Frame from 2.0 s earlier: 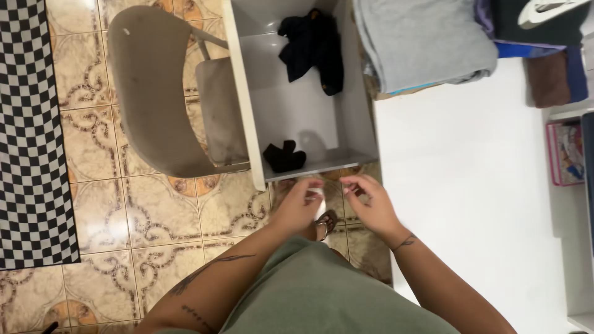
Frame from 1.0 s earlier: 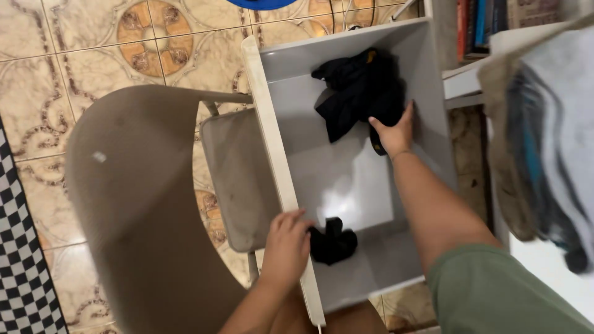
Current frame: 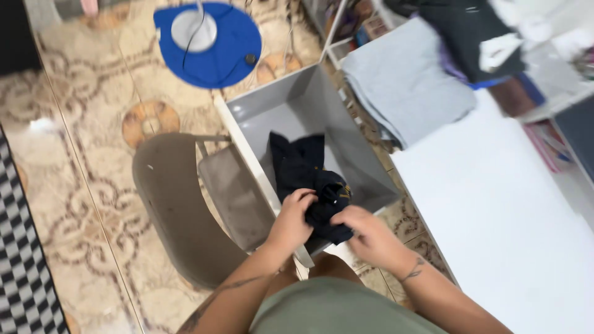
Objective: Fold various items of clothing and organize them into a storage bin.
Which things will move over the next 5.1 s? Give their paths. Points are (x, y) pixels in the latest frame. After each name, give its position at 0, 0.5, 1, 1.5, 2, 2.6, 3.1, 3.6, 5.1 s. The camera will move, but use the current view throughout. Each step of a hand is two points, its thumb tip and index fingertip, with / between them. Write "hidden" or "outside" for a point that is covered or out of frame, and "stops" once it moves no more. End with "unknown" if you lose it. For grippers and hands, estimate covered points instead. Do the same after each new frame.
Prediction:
black T-shirt with orange print: (311, 184) (457, 284) outside outside outside outside outside outside outside
left hand: (309, 222)/(316, 199) (362, 215)/(371, 193) outside outside outside outside outside outside outside
right hand: (352, 235)/(334, 225) (536, 267)/(542, 265) outside outside outside outside outside outside outside

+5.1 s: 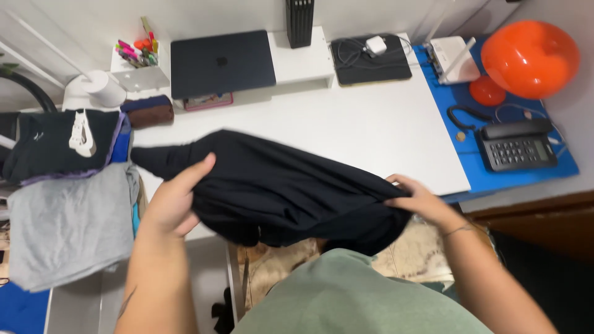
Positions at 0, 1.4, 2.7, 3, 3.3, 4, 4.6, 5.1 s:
black T-shirt with orange print: (283, 193) (309, 132) (309, 161) (317, 142) (324, 146) (318, 140) (332, 181) (326, 135)
left hand: (207, 159)/(224, 156) (214, 158)/(205, 170) (222, 213)/(222, 216) (210, 126)/(219, 127) (235, 162)/(219, 161) (208, 155)/(203, 158) (219, 225)/(205, 237) (222, 120)/(232, 116)
right hand: (389, 203)/(382, 188) (427, 96)/(431, 94) (446, 181)/(450, 167) (430, 125)/(418, 126) (406, 153)/(419, 146) (404, 162)/(404, 166) (439, 188)/(455, 197) (422, 94)/(417, 89)

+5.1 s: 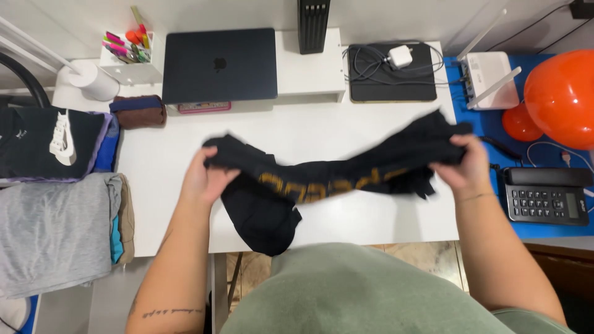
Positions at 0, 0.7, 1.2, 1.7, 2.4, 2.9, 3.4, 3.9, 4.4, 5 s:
black T-shirt with orange print: (329, 176) (336, 140) (331, 172) (327, 180) (321, 175) (309, 172) (311, 179) stops
left hand: (213, 150)/(226, 142) (204, 197)/(208, 196) (213, 228)/(206, 226) (226, 208)/(224, 201) (227, 184)/(221, 178) (218, 171)/(225, 170) (215, 207)/(215, 204) (226, 212)/(232, 205) (221, 233)/(225, 190) (230, 232)/(220, 190)
right hand: (452, 138)/(447, 128) (472, 172)/(467, 165) (454, 209)/(460, 209) (395, 193)/(394, 183) (268, 165)/(278, 148) (270, 169)/(268, 164) (281, 218)/(285, 215) (280, 232)/(269, 207) (279, 231)/(278, 197) (278, 235)/(277, 196)

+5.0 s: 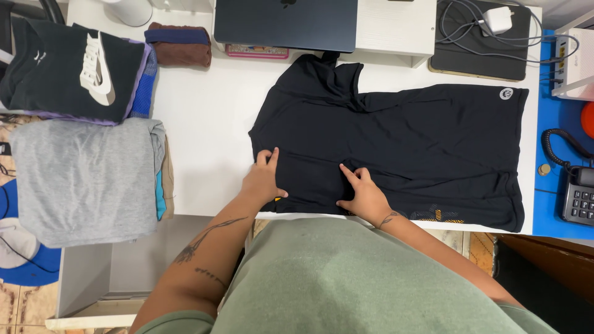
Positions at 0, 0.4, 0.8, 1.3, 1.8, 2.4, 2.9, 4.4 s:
black T-shirt with orange print: (388, 151) (394, 138) (374, 141) (385, 167) (390, 172) (390, 175) (393, 175) (403, 168)
left hand: (286, 197)/(276, 149) (276, 117)/(269, 102) (284, 83)/(282, 84) (272, 176)/(268, 172) (276, 184)/(263, 180) (290, 178)/(304, 168) (279, 186)/(275, 160) (348, 177)/(346, 170)
right hand: (339, 206)/(342, 164) (356, 127)/(361, 111) (346, 87)/(349, 89) (340, 198)/(338, 192) (345, 185)/(350, 182) (332, 171)/(339, 174) (343, 177)/(349, 162) (518, 96)/(519, 89)

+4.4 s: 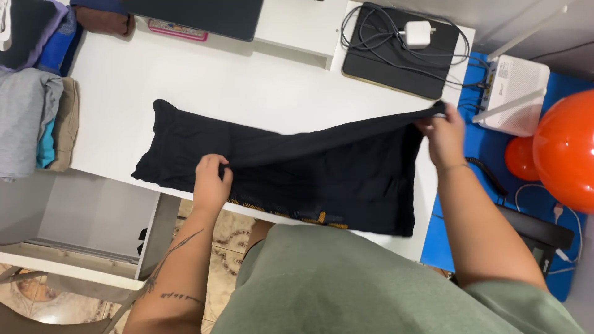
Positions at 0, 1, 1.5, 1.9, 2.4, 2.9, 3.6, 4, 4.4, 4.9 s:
black T-shirt with orange print: (288, 172) (280, 169) (254, 164) (248, 168) (253, 168) (240, 160) (249, 166) (251, 166) (235, 159) (220, 138)
left hand: (228, 172)/(226, 164) (232, 190)/(235, 187) (270, 165)/(281, 162) (267, 177)/(263, 150) (272, 195)/(271, 175) (218, 156)/(240, 151) (196, 158)/(193, 149) (201, 123)/(203, 115) (180, 132)/(173, 122) (166, 117)/(210, 137)
right hand: (426, 116)/(427, 108) (382, 195)/(397, 197) (329, 189)/(344, 161) (322, 200)/(329, 182) (318, 188)/(327, 182) (254, 175)/(271, 150) (262, 177)/(267, 170) (271, 143)/(273, 129) (256, 150)/(275, 143) (192, 159)/(187, 136)

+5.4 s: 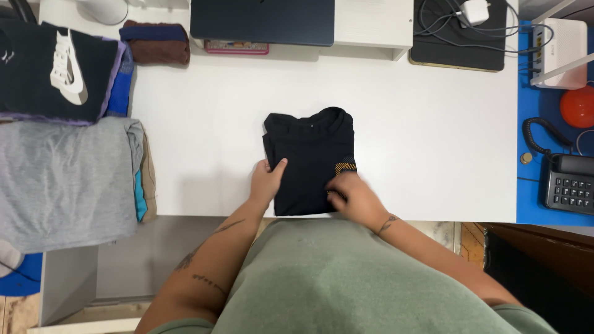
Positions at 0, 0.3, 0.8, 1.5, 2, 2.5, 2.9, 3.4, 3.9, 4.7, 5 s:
black T-shirt with orange print: (309, 162) (310, 162) (291, 185) (107, 73) (91, 67) (76, 46) stops
small black underwear: (207, 267) (207, 267) (207, 267) (207, 267) (207, 267) (207, 267) (207, 267) (214, 287) (207, 285) (213, 293) (214, 284)
left hand: (284, 159)/(275, 163) (298, 171)/(282, 171) (264, 200)/(254, 195) (17, 115)/outside (31, 94)/(27, 110) (82, 147)/(64, 142) (185, 276)/(186, 270) outside outside outside outside
right hand: (331, 197)/(329, 187) (330, 167)/(341, 161) (302, 192)/(295, 169) (50, 43)/(9, 13) (38, 21)/(29, 8) (28, 124)/(12, 128) (167, 260)/(157, 267) (202, 307)/(197, 297) (171, 317)/(174, 310) (224, 318)/(203, 297) (249, 287)/(245, 298)

